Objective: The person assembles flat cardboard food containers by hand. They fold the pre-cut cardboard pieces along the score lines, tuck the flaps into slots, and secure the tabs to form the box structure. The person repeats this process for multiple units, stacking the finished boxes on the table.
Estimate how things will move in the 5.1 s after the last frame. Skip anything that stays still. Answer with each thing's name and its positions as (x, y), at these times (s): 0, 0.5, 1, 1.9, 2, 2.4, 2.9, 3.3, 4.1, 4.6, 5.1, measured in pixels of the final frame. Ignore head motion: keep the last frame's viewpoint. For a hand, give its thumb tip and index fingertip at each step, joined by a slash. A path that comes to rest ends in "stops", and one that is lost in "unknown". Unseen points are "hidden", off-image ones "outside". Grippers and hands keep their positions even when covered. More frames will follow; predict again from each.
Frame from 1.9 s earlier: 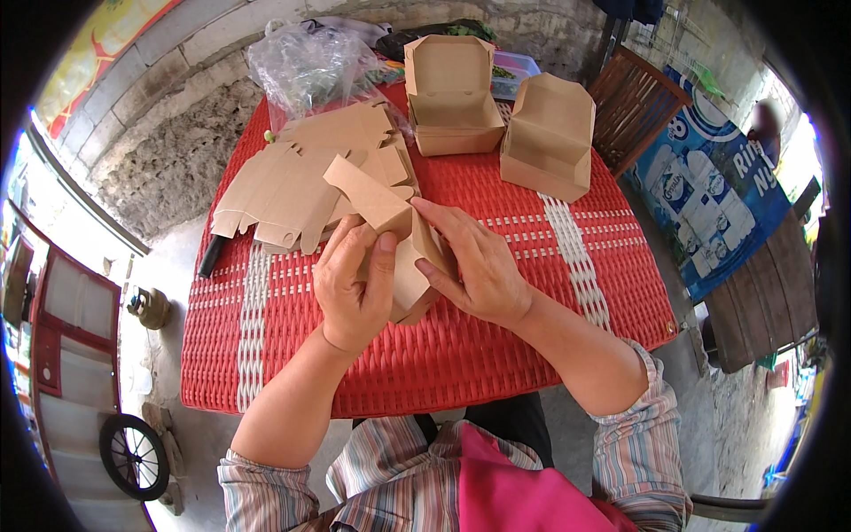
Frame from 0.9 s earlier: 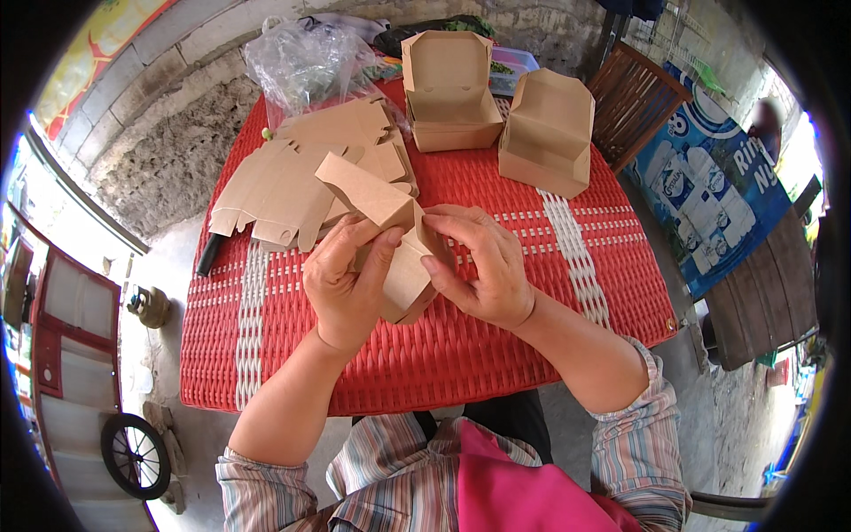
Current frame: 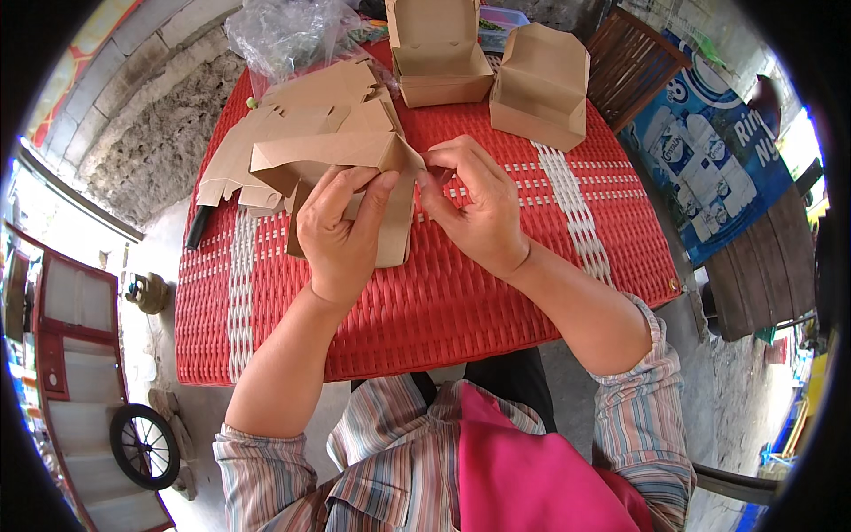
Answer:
brown cardboard food box: (346, 181) (348, 179) (350, 174) (348, 174) (346, 175) (351, 176) (347, 180) (347, 179) (344, 180) (344, 186) (387, 177)
left hand: (392, 179)/(378, 178) (376, 176)/(370, 173) (387, 175)/(377, 175) (394, 179)/(381, 179) (397, 180)/(382, 178) (397, 181)/(390, 175) (394, 177)/(392, 168) (395, 179)/(392, 166) (393, 180)/(384, 162) (395, 180)/(383, 169) (406, 200)/(419, 179)
right hand: (424, 178)/(428, 161) (421, 172)/(421, 147) (417, 170)/(417, 151) (415, 172)/(420, 159) (416, 175)/(421, 162) (420, 175)/(427, 163) (420, 178)/(425, 165) (422, 175)/(427, 164) (421, 176)/(423, 162) (417, 182)/(422, 169) (451, 142)/(473, 141)

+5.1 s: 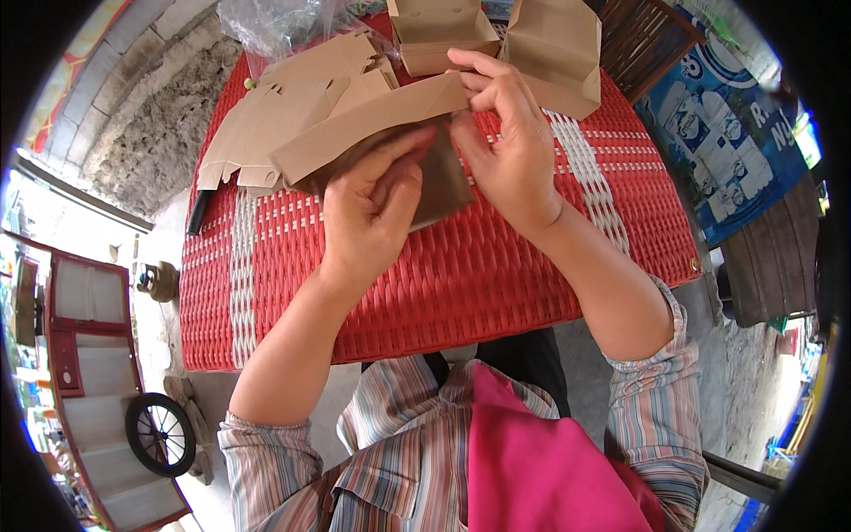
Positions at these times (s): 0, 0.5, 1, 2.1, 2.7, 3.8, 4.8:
brown cardboard food box: (386, 146) (435, 173) (427, 184) (431, 126) (415, 159) (410, 160) (432, 181)
left hand: (408, 171)/(422, 148) (351, 127)/(319, 87) (311, 123)/(353, 98) (404, 198)/(333, 70) (408, 233)/(343, 74) (307, 106)/(272, 106) (311, 116)/(348, 94)
right hand: (454, 108)/(478, 105) (486, 95)/(497, 67) (489, 86)/(466, 53) (511, 74)/(491, 34) (429, 154)/(424, 103) (456, 129)/(445, 120) (494, 62)/(446, 63)

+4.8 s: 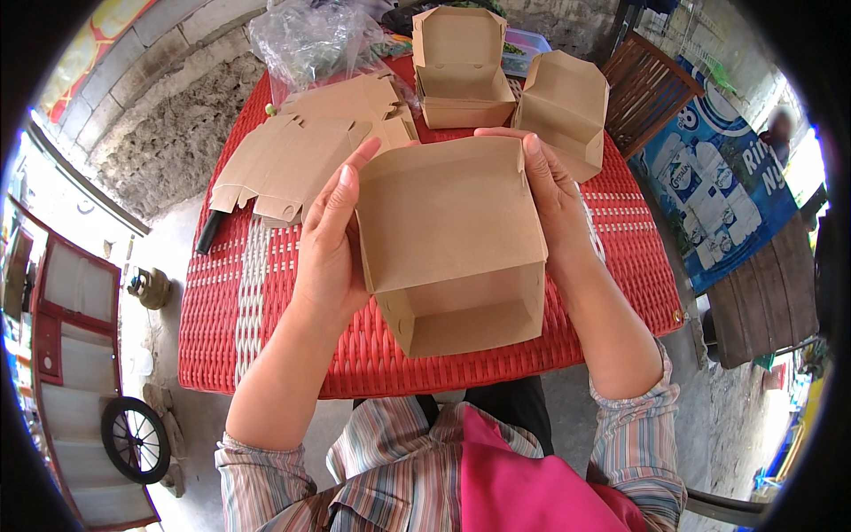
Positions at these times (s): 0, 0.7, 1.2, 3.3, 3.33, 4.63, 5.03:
brown cardboard food box: (452, 239) (457, 241) (453, 246) (407, 197) (407, 197) hidden hidden
stack of nested cardboard boxes: (564, 112) (564, 112) (564, 112) (514, 72) (499, 73) (374, 158) (362, 156)
left hand: (350, 165)/(380, 145) (377, 169)/(401, 160) (373, 169)/(378, 209) (355, 171)/(365, 162) (352, 170)/(360, 160) (289, 175)/(347, 154) (288, 171)/(331, 154)
right hand: (519, 137)/(474, 129) (499, 155)/(478, 159) (501, 163)/(499, 184) (500, 170)/(501, 160) (495, 177)/(492, 166) (407, 288)/(376, 270) (437, 263)/(417, 250)

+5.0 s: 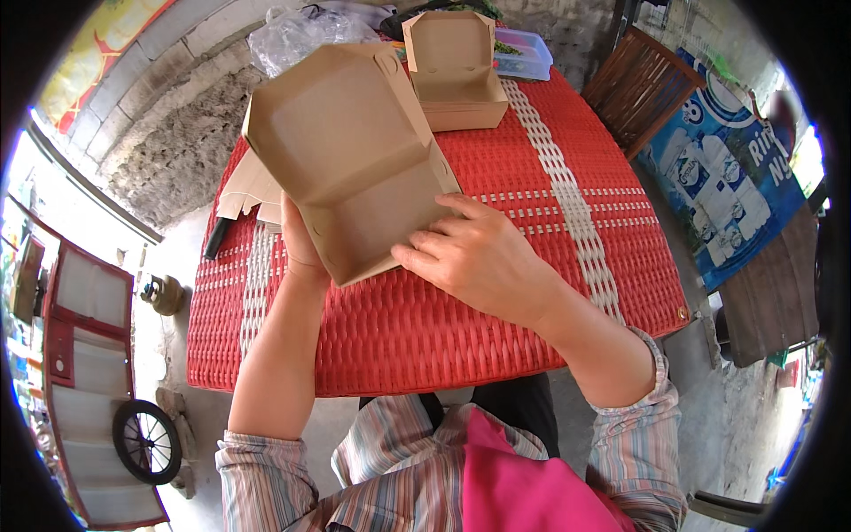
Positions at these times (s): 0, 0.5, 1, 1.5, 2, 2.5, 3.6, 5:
brown cardboard food box: hidden (389, 198) (384, 260) hidden hidden hidden hidden hidden
stack of nested cardboard boxes: (354, 162) (483, 76) (381, 152) (374, 171) (391, 195) (407, 191) (424, 194) (571, 106)
left hand: (287, 179)/(329, 161) (291, 174)/(343, 154) (290, 169)/(343, 157) (299, 162)/(359, 156) (288, 177)/(368, 168) (319, 169)/(374, 170) (385, 183)/(399, 193) (321, 202)/(312, 180)
right hand: (429, 263)/(409, 251) (481, 167)/(488, 148) (430, 247)/(402, 234) (421, 255)/(405, 248) (474, 154)/(484, 126) (498, 138)/(490, 119) (426, 301)/(446, 266) (571, 151)/(566, 122)

